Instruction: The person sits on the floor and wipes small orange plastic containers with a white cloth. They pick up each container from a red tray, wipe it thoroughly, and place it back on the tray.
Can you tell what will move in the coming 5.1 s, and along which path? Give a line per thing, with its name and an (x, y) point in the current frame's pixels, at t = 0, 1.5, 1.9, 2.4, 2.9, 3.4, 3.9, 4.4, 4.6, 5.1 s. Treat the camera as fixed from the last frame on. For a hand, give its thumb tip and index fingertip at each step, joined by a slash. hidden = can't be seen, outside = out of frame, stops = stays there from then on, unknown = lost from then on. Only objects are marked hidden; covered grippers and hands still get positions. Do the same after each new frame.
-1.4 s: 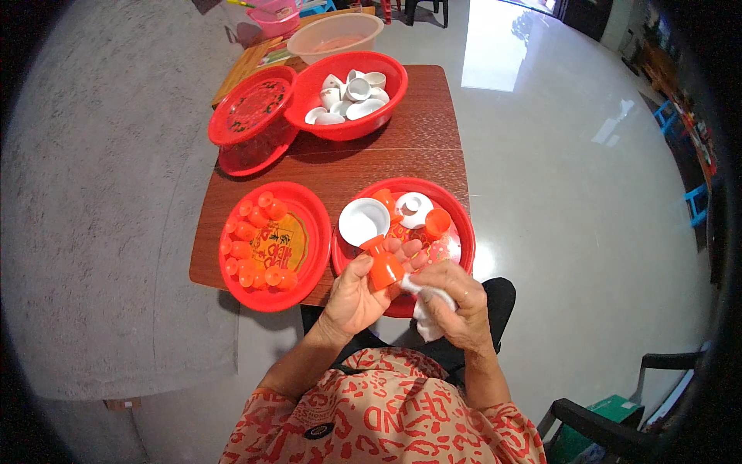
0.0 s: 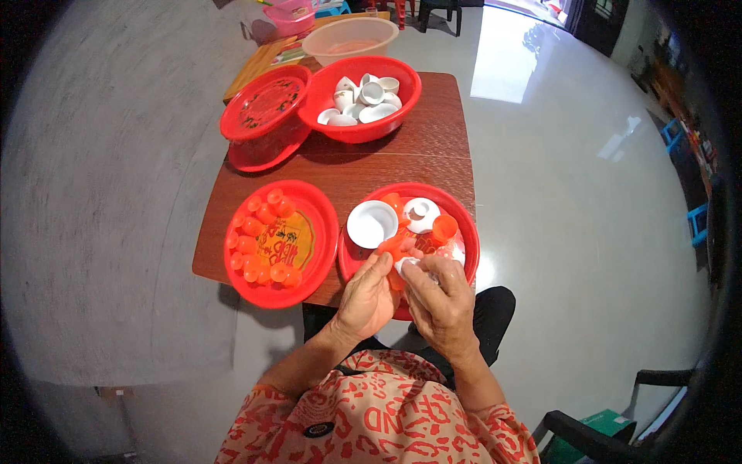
small orange plastic goblet: (395, 269) (394, 266) (353, 266) (295, 241) (303, 210) (307, 212) (299, 215) stops
small orange plastic goblet: (442, 231) (442, 231) (442, 231) (442, 231) (442, 231) (442, 231) (442, 231) (440, 236) (439, 240) (389, 253)
white cloth: (408, 268) (434, 278) (442, 286) (442, 286) (442, 286) (442, 286) (442, 286) (442, 286) (442, 286) (434, 279)
left hand: (385, 255)/(407, 240) (403, 282)/(391, 248) (361, 282)/(342, 253) (301, 260)/(284, 234) (297, 247)/(284, 220) (302, 248)/(295, 224) (321, 256)/(313, 231) (410, 273)/(413, 247) (408, 269)/(409, 237) (399, 276)/(390, 236)
right hand: (411, 288)/(409, 266) (416, 286)/(424, 256) (357, 282)/(361, 247) (301, 250)/(304, 228) (309, 216)/(313, 198) (313, 222)/(317, 201) (385, 241)/(391, 217) (438, 253)/(454, 220) (436, 256)/(450, 222) (424, 283)/(439, 245)

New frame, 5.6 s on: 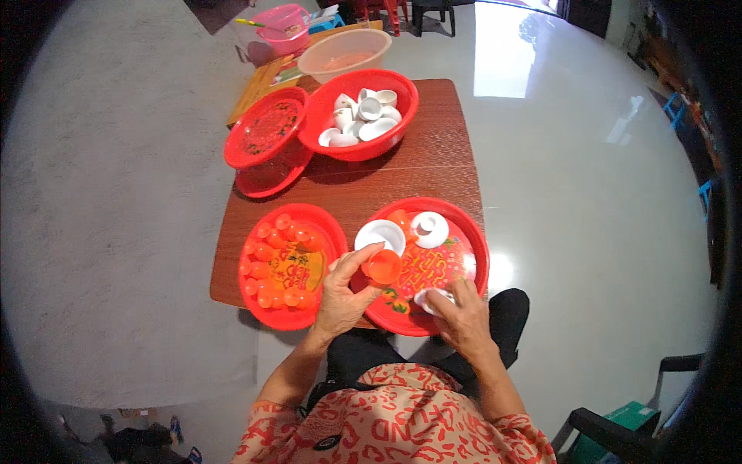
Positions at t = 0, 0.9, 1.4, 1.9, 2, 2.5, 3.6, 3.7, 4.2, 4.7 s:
small orange plastic goblet: (383, 267) (394, 256) (415, 279) (406, 270) (407, 271) (417, 292) (417, 299) stops
white cloth: (432, 300) (427, 349) (460, 299) (425, 295) (435, 293) (444, 312) (446, 318) (446, 319) (436, 321) (449, 324)
left hand: (387, 285)/(380, 247) (379, 266)/(401, 243) (415, 301)/(416, 261) (409, 292)/(418, 262) (408, 294)/(414, 261) (414, 310)/(421, 269) (412, 316)/(425, 279) (410, 316)/(424, 279) (414, 313)/(419, 283) (419, 318)/(422, 286)
right hand: (435, 314)/(431, 297) (430, 352)/(423, 337) (455, 299)/(458, 279) (421, 304)/(421, 281) (434, 304)/(433, 277) (442, 323)/(426, 299) (434, 326)/(429, 307) (436, 324)/(432, 305) (426, 325)/(425, 306) (431, 323)/(425, 307)

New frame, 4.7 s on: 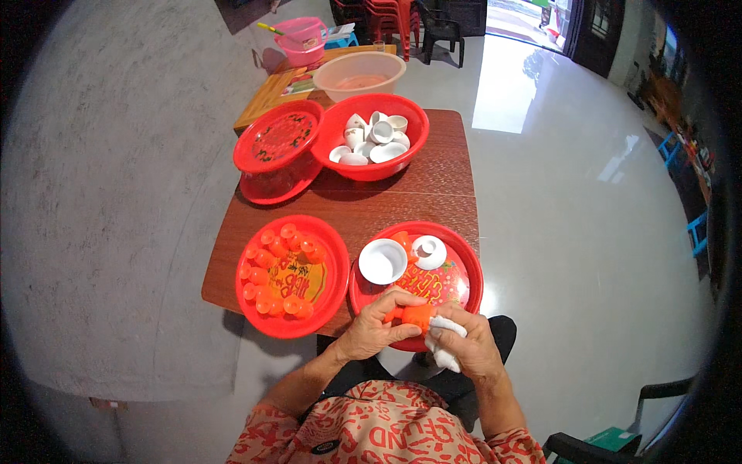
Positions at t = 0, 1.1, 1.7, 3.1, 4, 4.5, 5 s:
small orange plastic goblet: (414, 316) (407, 318) (408, 326) (400, 322) (423, 296) (413, 299) (414, 314)
white cloth: (444, 341) (440, 349) (435, 332) (430, 323) (424, 321) (426, 321) (437, 312)
left hand: (418, 333)/(423, 304) (413, 340)/(415, 305) (412, 338)/(417, 310) (416, 343)/(414, 313) (406, 297)/(420, 286) (408, 311)/(412, 285) (409, 316)/(414, 291)
right hand: (430, 339)/(425, 323) (431, 345)/(421, 321) (434, 350)/(426, 335) (426, 334)/(423, 311) (420, 327)/(422, 310) (427, 327)/(427, 308) (431, 317)/(437, 297)

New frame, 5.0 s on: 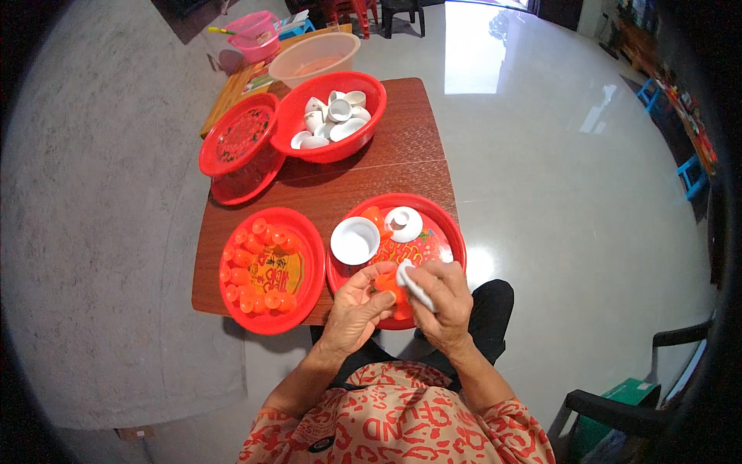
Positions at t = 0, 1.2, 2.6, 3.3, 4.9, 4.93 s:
white cloth: (415, 285) (430, 293) (402, 298) (412, 296) stops
left hand: (387, 293)/(390, 267) (384, 300)/(387, 288) (377, 301)/(382, 289) (387, 311)/(387, 296) (380, 309)/(385, 293) (380, 309)/(385, 294)
right hand: (411, 292)/(411, 270) (414, 290)/(414, 274) (405, 309)/(398, 287) (409, 303)/(406, 282) (411, 300)/(403, 278) (411, 297)/(405, 274)

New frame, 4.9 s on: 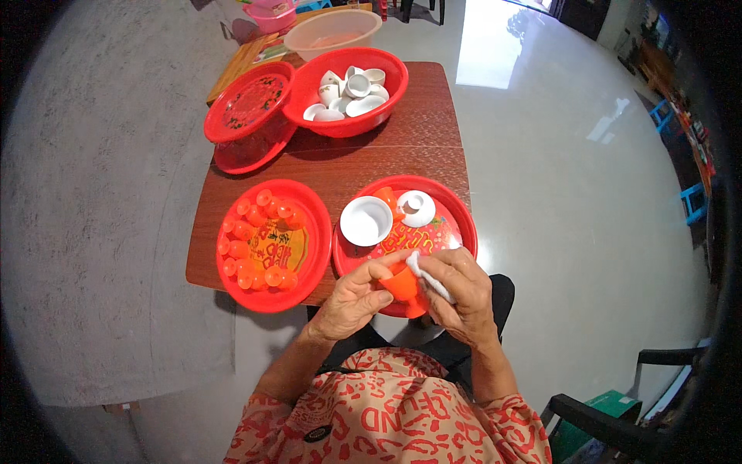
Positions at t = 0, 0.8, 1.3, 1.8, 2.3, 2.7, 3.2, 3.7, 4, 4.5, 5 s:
small orange plastic goblet: (403, 285) (396, 264) (394, 261) (400, 269) (402, 276) (408, 288) (402, 301) (398, 302) (407, 303) (403, 301) (402, 294)
white cloth: (429, 280) (413, 299) (414, 292) (428, 291) (432, 294) (432, 276) (442, 269) (434, 298) (435, 283) (429, 293) (429, 295)
left hand: (389, 295)/(397, 279) (391, 283)/(393, 270) (387, 277)/(388, 261) (391, 275)/(399, 271) (397, 290)/(405, 285) (392, 292)/(401, 287) (383, 302)/(399, 293) (380, 292)/(402, 282) (388, 295)/(408, 287) (388, 296)/(407, 286) (378, 297)/(399, 284)
right hand: (423, 284)/(420, 260) (418, 307)/(416, 291) (406, 298)/(410, 286) (413, 298)/(416, 289) (430, 303)/(424, 281) (430, 285)/(425, 264) (440, 280)/(433, 259) (428, 318)/(416, 299) (425, 301)/(419, 276) (428, 309)/(411, 284) (428, 314)/(407, 305)

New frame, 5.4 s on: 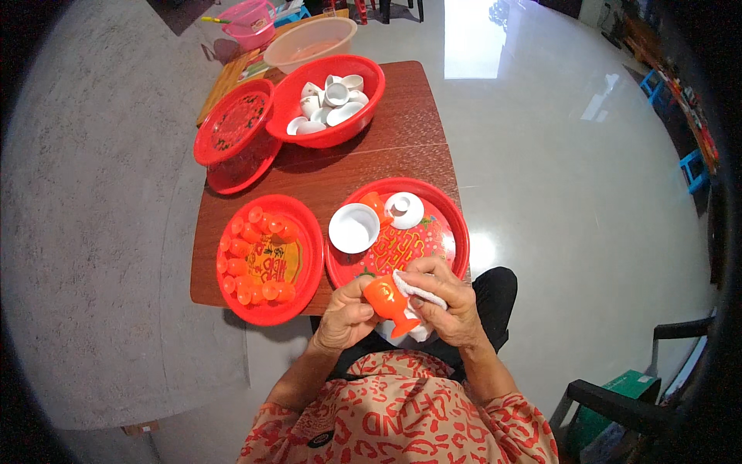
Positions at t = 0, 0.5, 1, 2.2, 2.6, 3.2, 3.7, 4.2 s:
small orange plastic goblet: (388, 303) (392, 306) (399, 308) (389, 292) (391, 294) (395, 305) (387, 294) (391, 288)
white cloth: (420, 300) (418, 293) (421, 299) (433, 305) (427, 293) (421, 290) (422, 314) (409, 282)
left hand: (367, 308)/(382, 287) (377, 318)/(391, 303) (385, 318)/(399, 300) (367, 299)/(378, 282) (371, 301)/(382, 285) (375, 310)/(386, 295) (367, 303)/(375, 283) (370, 296)/(380, 274)
right hand: (413, 303)/(399, 277) (420, 308)/(400, 290) (428, 312)/(404, 308) (436, 306)/(414, 292) (426, 312)/(409, 307) (422, 307)/(399, 278) (418, 319)/(399, 287) (405, 312)/(399, 253)

